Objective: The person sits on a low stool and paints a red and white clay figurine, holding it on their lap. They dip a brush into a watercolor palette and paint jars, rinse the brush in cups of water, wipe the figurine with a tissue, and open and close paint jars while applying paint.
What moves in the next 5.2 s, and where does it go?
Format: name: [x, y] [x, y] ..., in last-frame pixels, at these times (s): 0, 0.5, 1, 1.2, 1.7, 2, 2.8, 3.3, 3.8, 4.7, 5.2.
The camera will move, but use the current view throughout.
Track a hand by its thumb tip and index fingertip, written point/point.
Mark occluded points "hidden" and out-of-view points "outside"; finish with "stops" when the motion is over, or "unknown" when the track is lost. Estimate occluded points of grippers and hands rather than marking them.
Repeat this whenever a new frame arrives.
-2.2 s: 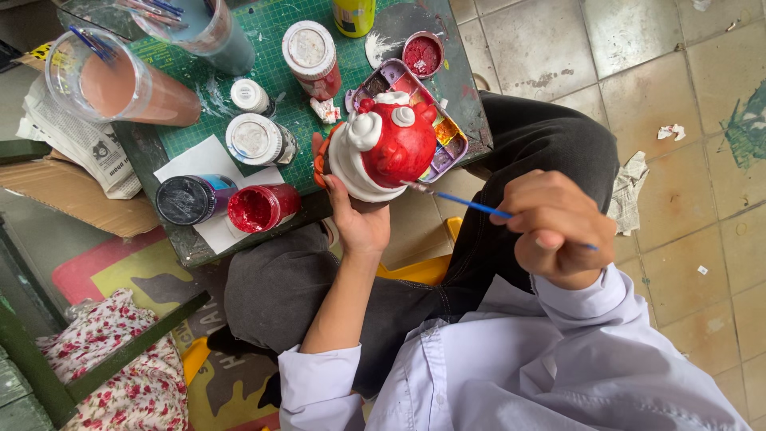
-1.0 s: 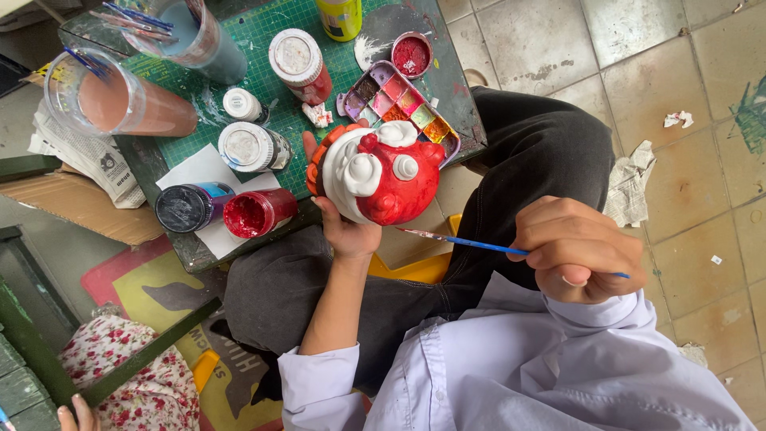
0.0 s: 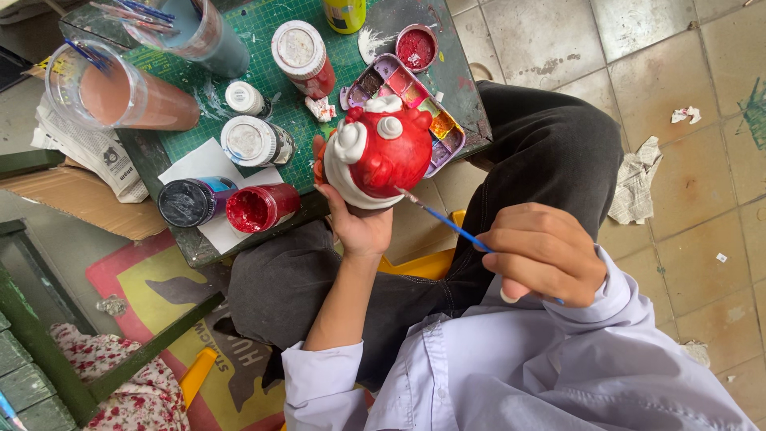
red and white clay figurine: [376, 156] [389, 157] [398, 150] [406, 145] [410, 151] [404, 155] [404, 177] [409, 160] [389, 155] [410, 167] [418, 213]
thin blue paintbrush: [482, 245] [489, 247] [506, 238] [525, 210] [546, 198] [537, 210] [580, 228] [619, 197] [561, 221] [530, 223] [589, 312]
left hand: [318, 188]/[317, 139] [342, 194]/[343, 153] [355, 193]/[338, 157] [367, 185]/[343, 154] [394, 185]/[344, 161] [390, 190]/[340, 170] [412, 222]/[334, 207] [405, 217]/[328, 186] [386, 214]/[309, 184] [357, 196]/[366, 158] [360, 205]/[393, 152]
right hand: [501, 296]/[493, 251] [491, 288]/[496, 248] [507, 274]/[512, 237] [518, 246]/[525, 217] [539, 227]/[548, 205] [531, 238]/[541, 216] [592, 246]/[587, 222] [669, 222]/[631, 189] [593, 256]/[584, 223] [548, 260]/[548, 226] [676, 369]/[607, 309]

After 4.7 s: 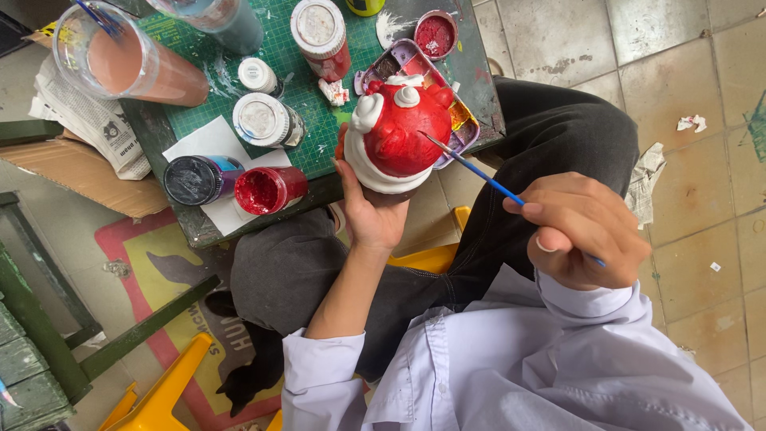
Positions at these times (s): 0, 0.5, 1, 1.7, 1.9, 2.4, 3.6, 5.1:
red and white clay figurine: [395, 138] [399, 188] [401, 208] [417, 204] [417, 212] [425, 226] [380, 211] [423, 208]
thin blue paintbrush: [512, 198] [566, 299] [520, 345] [504, 341] [502, 347] [513, 376] [459, 333] hidden
left hand: [335, 164]/[348, 124] [337, 173]/[376, 119] [344, 202]/[381, 162] [362, 210]/[385, 159] [369, 215]/[385, 161] [377, 229]/[396, 184] [326, 212]/[349, 159] [450, 270]/[364, 211]
right hand: [527, 239]/[532, 204] [649, 363]/[585, 298] [557, 411]/[528, 338] [516, 397]/[519, 342] [506, 398]/[513, 346] [512, 417]/[521, 368] [457, 374]/[469, 327] [457, 219]/[413, 162]

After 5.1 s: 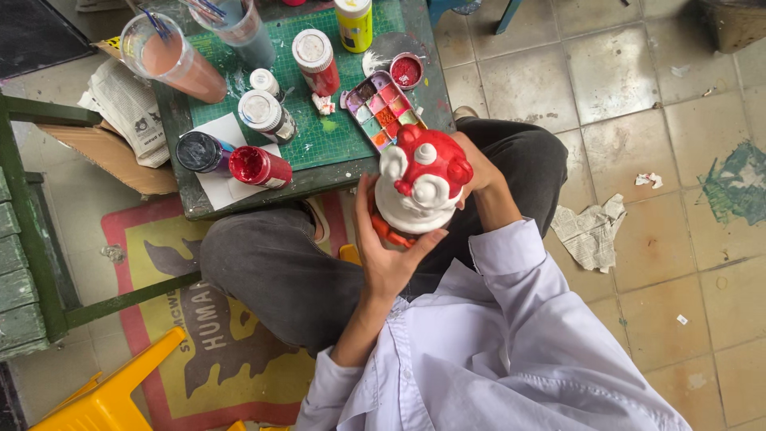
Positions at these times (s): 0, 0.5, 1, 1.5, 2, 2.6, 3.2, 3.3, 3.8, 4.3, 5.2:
red and white clay figurine: [419, 187] [460, 212] [456, 217] [479, 232] [462, 213] [402, 156] [392, 127] [392, 120] [400, 109] [396, 117] [364, 89]
thin blue paintbrush: hidden hidden hidden hidden hidden [488, 138] [503, 126] [493, 124] [490, 115] [473, 126] [552, 18]
left hand: [439, 232]/[368, 178] [491, 262]/[413, 191] [498, 261]/[416, 198] [509, 275]/[429, 214] [476, 246]/[427, 205] [395, 186]/[383, 143] [406, 158]/[369, 125] [404, 154]/[363, 118] [397, 151]/[375, 125] [387, 141]/[383, 131] [399, 117]/[353, 76]
right hand: [448, 205]/[413, 154] [470, 209]/[416, 178] [456, 212]/[413, 195] [477, 212]/[442, 208] [453, 191]/[433, 176] [465, 128]/[456, 113] [474, 118]/[471, 108] [455, 146]/[454, 127] [437, 147]/[444, 125] [425, 179]/[430, 162] outside/[563, 5]

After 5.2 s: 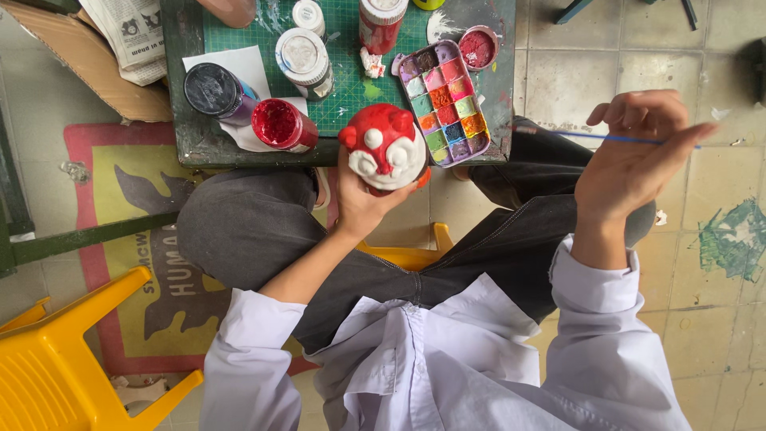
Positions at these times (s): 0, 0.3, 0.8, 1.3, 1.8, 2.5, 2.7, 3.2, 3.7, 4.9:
red and white clay figurine: [383, 148] [373, 119] [393, 117] [410, 153] [402, 174] [415, 186] [415, 188] [423, 195] [431, 195] [402, 115]
thin blue paintbrush: [608, 138] [541, 94] [539, 100] [557, 133] [543, 145] [563, 150] [575, 126] [572, 122] [559, 117] [549, 111]
left hand: [415, 187]/[374, 131] [400, 150]/[343, 104] [407, 165]/[388, 105] [390, 192]/[414, 137] [372, 209]/[407, 153] [378, 210]/[406, 158] [377, 193]/[427, 169] [400, 196]/[430, 188] [426, 224]/[434, 178] [422, 145]/[381, 88]
right hand: [707, 138]/[624, 127] [621, 72]/[567, 91] [607, 70]/[560, 103] [605, 130]/[572, 133] [586, 142]/[551, 146] [612, 146]/[575, 151] [631, 111]/[591, 130] [624, 105]/[587, 128] [598, 106]/[578, 115] [579, 104]/[587, 110]

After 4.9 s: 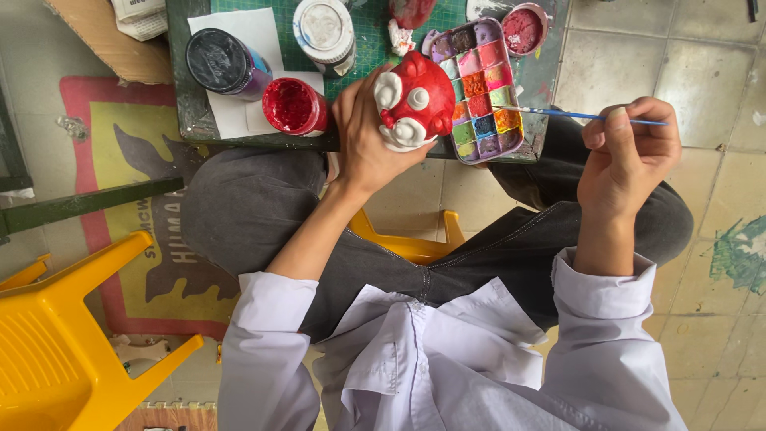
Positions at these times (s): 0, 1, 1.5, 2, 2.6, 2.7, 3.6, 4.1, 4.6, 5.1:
red and white clay figurine: [413, 105] [404, 97] [408, 90] [424, 125] [426, 105] [422, 99] [413, 62] [404, 55] [401, 49] hidden
thin blue paintbrush: [580, 115] [586, 102] [582, 103] [591, 116] [603, 106] [594, 94] [265, 63] [254, 60] [244, 57] [234, 53]
left hand: [432, 140]/[391, 72] [432, 144]/[408, 90] [434, 139]/[396, 75] [425, 183]/[428, 111] [450, 146]/[409, 78] [450, 138]/[404, 71] [397, 101]/[377, 70] [392, 92]/[367, 50] [384, 94]/[367, 63] [377, 83]/[351, 46]
right hand: [618, 111]/[626, 118] [626, 110]/[618, 116] [630, 111]/[617, 116] [654, 120]/[627, 125] [688, 117]/[644, 115] [694, 109]/[643, 103] [293, 95]/[270, 71] [265, 72]/[260, 52] [256, 82]/[237, 57] [250, 57]/[243, 39]

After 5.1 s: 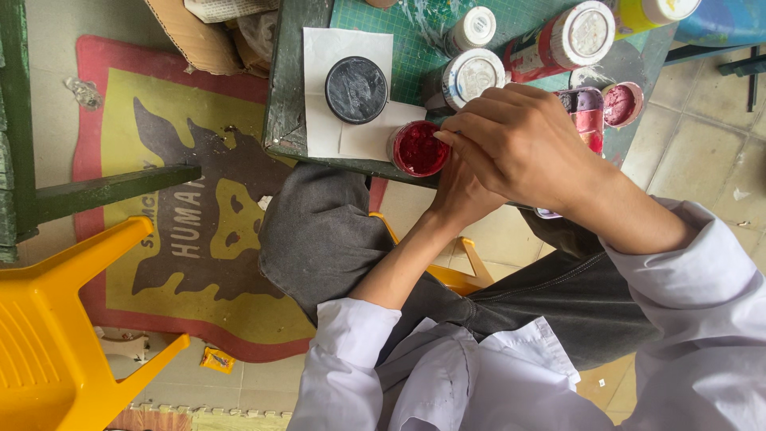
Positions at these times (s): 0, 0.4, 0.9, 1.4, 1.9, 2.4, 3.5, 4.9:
thin blue paintbrush: [433, 136] [445, 136] [464, 177] [483, 221] [498, 250] [494, 268] [493, 285] [516, 309]
open jar of red paint: [418, 147] [418, 147] [420, 151] [423, 180] [432, 196] [429, 210] [428, 219] [432, 230]
left hand: [522, 164]/[511, 128] [521, 198]/[488, 131] [449, 189]/[390, 146] [439, 200]/[412, 171] [456, 216]/[430, 196] [454, 229]/[433, 214] [458, 237]/[433, 225] [460, 251]/[439, 238]
right hand: [451, 145]/[450, 126] [459, 138]/[461, 124] [460, 155]/[460, 138] [498, 238]/[495, 228] [505, 266]/[507, 257] [499, 277]/[502, 272] [503, 293]/[505, 292] [518, 313]/[528, 313]

